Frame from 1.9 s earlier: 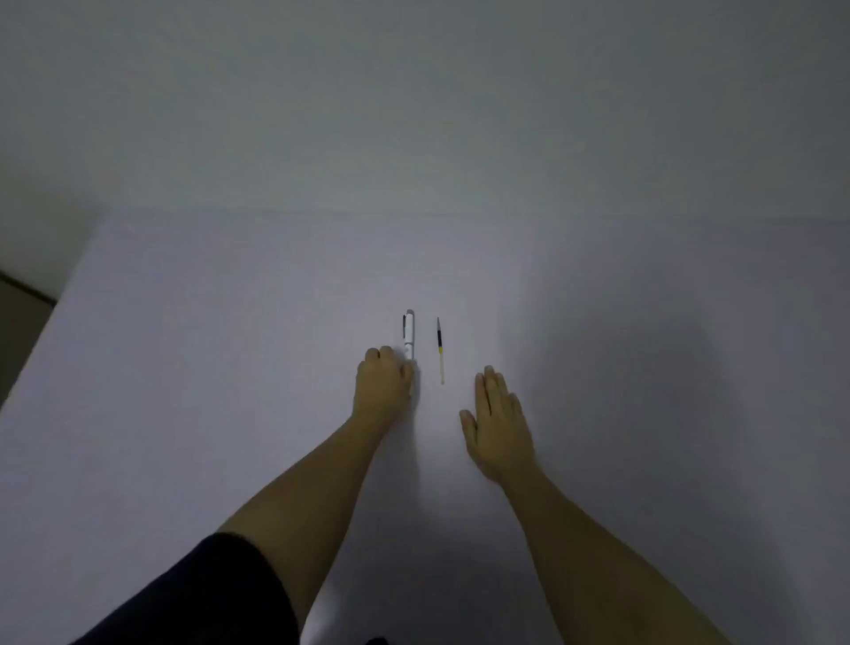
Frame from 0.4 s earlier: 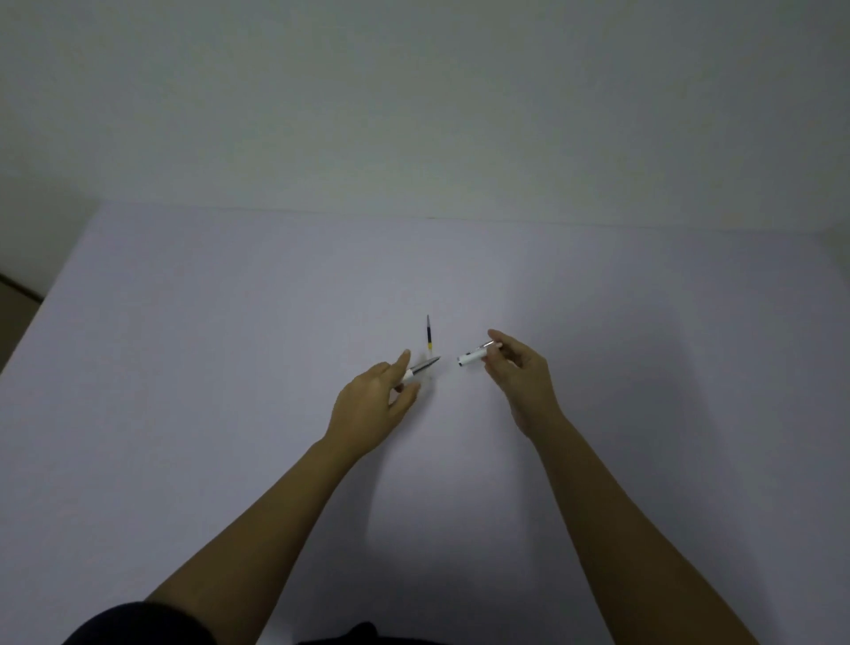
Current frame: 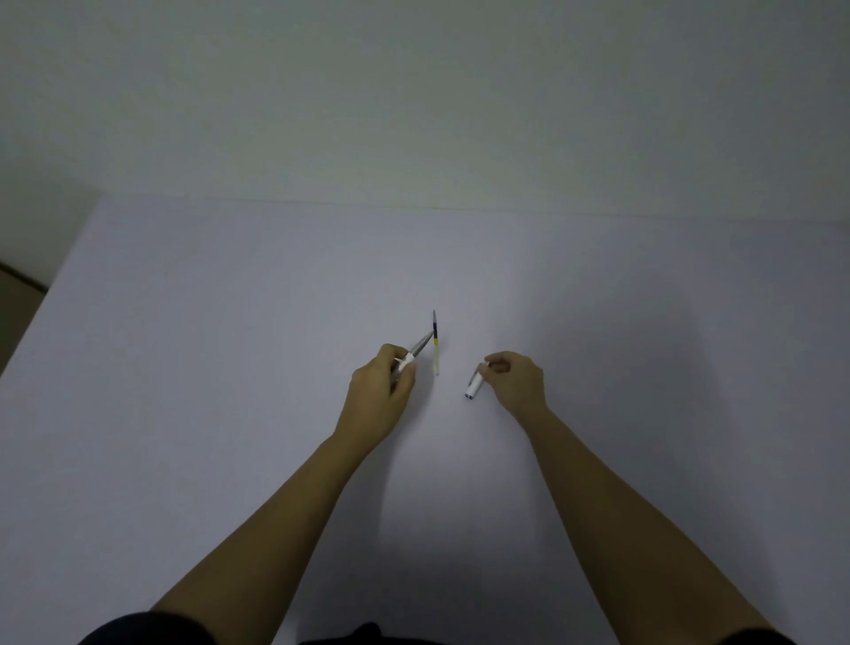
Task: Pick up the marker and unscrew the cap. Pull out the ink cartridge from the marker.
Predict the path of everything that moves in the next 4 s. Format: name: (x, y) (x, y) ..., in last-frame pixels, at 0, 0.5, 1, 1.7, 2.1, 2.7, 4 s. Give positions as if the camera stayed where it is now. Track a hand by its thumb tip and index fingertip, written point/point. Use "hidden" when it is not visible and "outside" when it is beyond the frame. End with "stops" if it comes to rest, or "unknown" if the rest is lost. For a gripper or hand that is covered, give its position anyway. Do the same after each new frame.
white pen barrel: (400, 368) (397, 366) (423, 367) (437, 380) (436, 379) (437, 376) (441, 373)
silver conical pen tip section: (421, 344) (420, 339) (462, 367) (474, 400) (480, 403) (491, 407) (495, 408)
left hand: (409, 361)/(408, 362) (403, 366)/(409, 361) (430, 372)/(433, 355) (445, 384)/(444, 374) (446, 385)/(448, 371) (445, 380)/(448, 368) (450, 376)/(453, 363)
right hand: (482, 366)/(488, 362) (491, 357)/(501, 351) (463, 350)/(464, 360) (470, 369)/(462, 374) (473, 360)/(466, 379) (486, 353)/(484, 381) (482, 357)/(489, 364)

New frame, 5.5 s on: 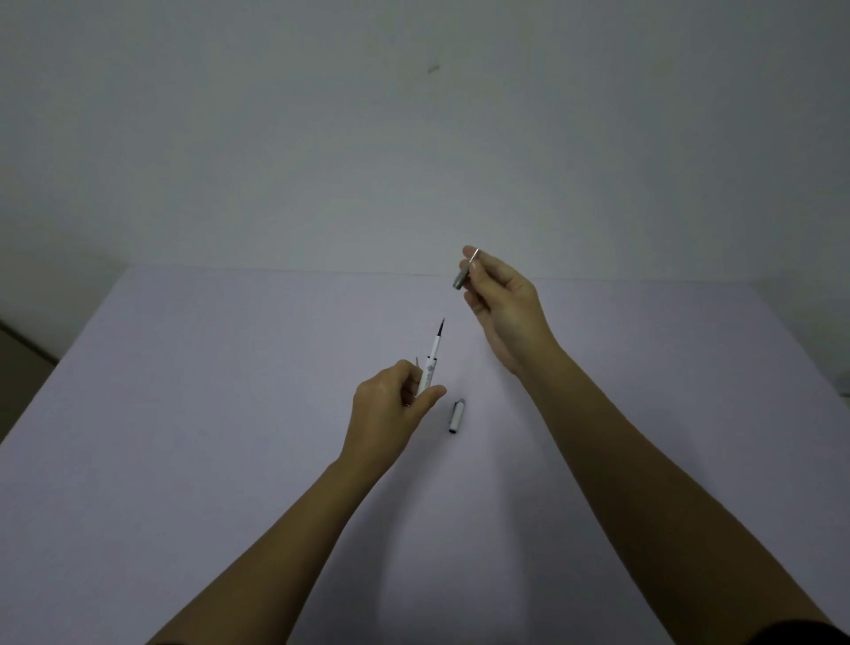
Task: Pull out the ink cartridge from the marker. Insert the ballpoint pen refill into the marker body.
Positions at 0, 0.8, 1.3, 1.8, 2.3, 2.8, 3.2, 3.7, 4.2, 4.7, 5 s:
white pen barrel: (425, 380) (406, 347) (412, 340) (411, 352) (384, 348) (387, 334) (384, 334) (378, 340) (382, 358) (398, 365) (398, 358)
silver conical pen tip section: (466, 269) (476, 405) (470, 414) stops
white ink cartridge with black tip: (433, 351) (409, 316) (416, 309) (416, 320) (439, 324) (432, 382) stops
black and yellow ballpoint refill: (418, 372) (418, 372) (418, 372) (418, 372) (418, 372) (418, 372) (418, 372) (411, 374) (415, 322) (435, 318) (429, 331)
left hand: (442, 385)/(420, 389) (420, 348)/(406, 357) (426, 341)/(411, 352) (426, 353)/(406, 362) (398, 348)/(382, 357) (399, 334)/(384, 340) (397, 335)/(382, 341) (390, 343)/(375, 347) (395, 360)/(381, 369) (408, 372)/(399, 368) (410, 362)/(396, 369)
right hand: (471, 266)/(464, 249) (475, 392)/(484, 396) (491, 337)/(492, 340) (422, 295)/(417, 285) (446, 301)/(447, 297) (431, 360)/(437, 358) (434, 361)/(441, 361) (412, 370)/(417, 361) (425, 318)/(427, 311) (444, 297)/(446, 287) (438, 301)/(439, 290)

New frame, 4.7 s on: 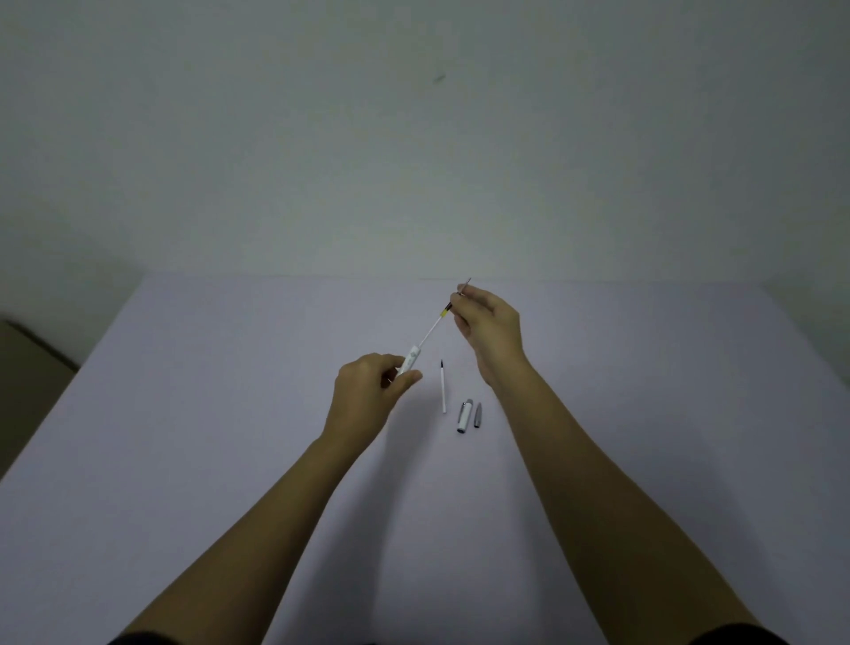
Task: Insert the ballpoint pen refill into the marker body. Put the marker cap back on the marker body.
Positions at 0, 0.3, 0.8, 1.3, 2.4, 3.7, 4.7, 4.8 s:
white pen barrel: (408, 363) (408, 355) (411, 345) (416, 341) (415, 350) stops
silver conical pen tip section: (478, 415) (478, 415) (478, 415) (478, 415) (483, 329) (463, 338) (462, 347) (462, 348)
black and yellow ballpoint refill: (444, 314) (438, 324) (429, 328) (433, 316) (431, 321) hidden hidden hidden
left hand: (418, 369)/(409, 366) (420, 360)/(406, 367) (411, 356)/(398, 365) (418, 351)/(407, 357) (417, 360)/(409, 367) (412, 361)/(415, 358) (406, 359)/(414, 351) (408, 360)/(414, 345)
right hand: (452, 297)/(454, 288) (446, 301)/(447, 290) (444, 299)/(434, 306) (470, 349)/(466, 354) (485, 322)/(488, 315) (473, 336)/(469, 329) (467, 344)/(461, 342) (470, 336)/(471, 364)

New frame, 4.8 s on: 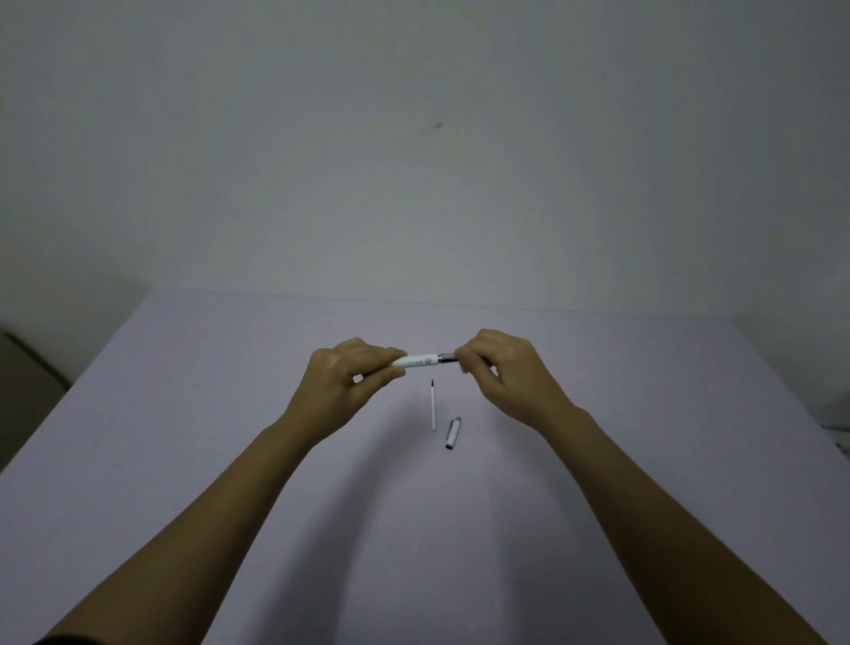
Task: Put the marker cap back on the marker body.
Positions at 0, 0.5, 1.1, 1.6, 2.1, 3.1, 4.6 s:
white pen barrel: (409, 362) (404, 357) (405, 358) (409, 354) (406, 355) (407, 354) (392, 351)
silver conical pen tip section: (452, 356) (447, 349) (447, 347) (450, 345) (451, 342) (452, 343) (430, 329)
left hand: (402, 366)/(409, 355) (396, 363)/(403, 349) (400, 360)/(404, 351) (402, 357)/(407, 350) (400, 360)/(405, 353) (399, 360)/(404, 348) (386, 355)/(391, 347)
right hand: (458, 347)/(460, 374) (457, 346)/(448, 345) (456, 338)/(450, 348) (455, 335)/(451, 342) (451, 354)/(446, 338) (442, 355)/(449, 337) (474, 352)/(470, 345)

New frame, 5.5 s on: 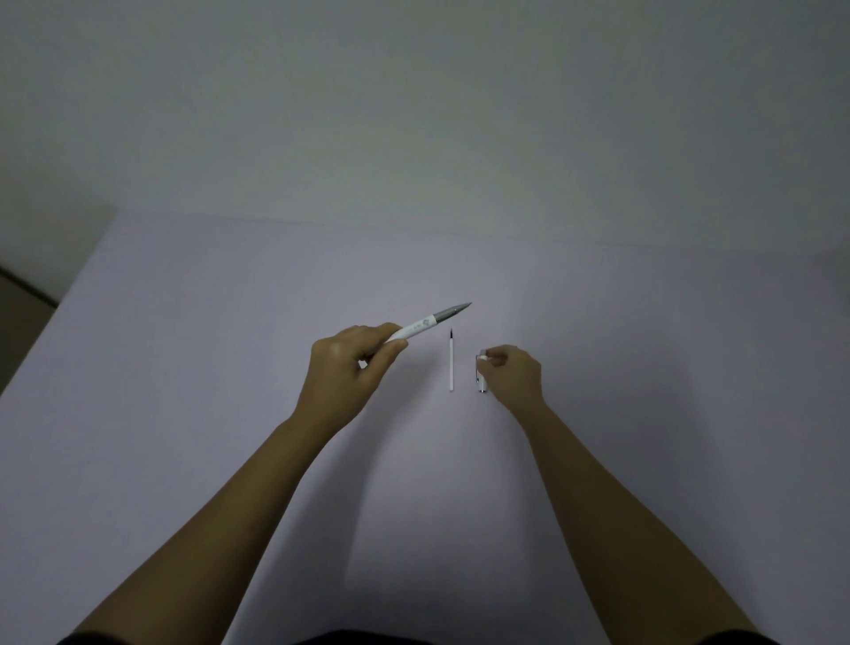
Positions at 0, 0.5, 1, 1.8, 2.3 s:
white pen barrel: (405, 332) (398, 335) (415, 343) (427, 348) (417, 362)
white pen cap with clip: (482, 372) (506, 292) (497, 317) (462, 310) (426, 327)
left hand: (401, 337)/(405, 328) (395, 341)/(395, 339) (409, 355)/(407, 349) (421, 358)/(419, 355) (411, 371)/(407, 390)
right hand: (484, 361)/(487, 359) (510, 267)/(513, 258) (499, 274)/(502, 256) (473, 271)/(477, 254) (478, 381)/(488, 360)

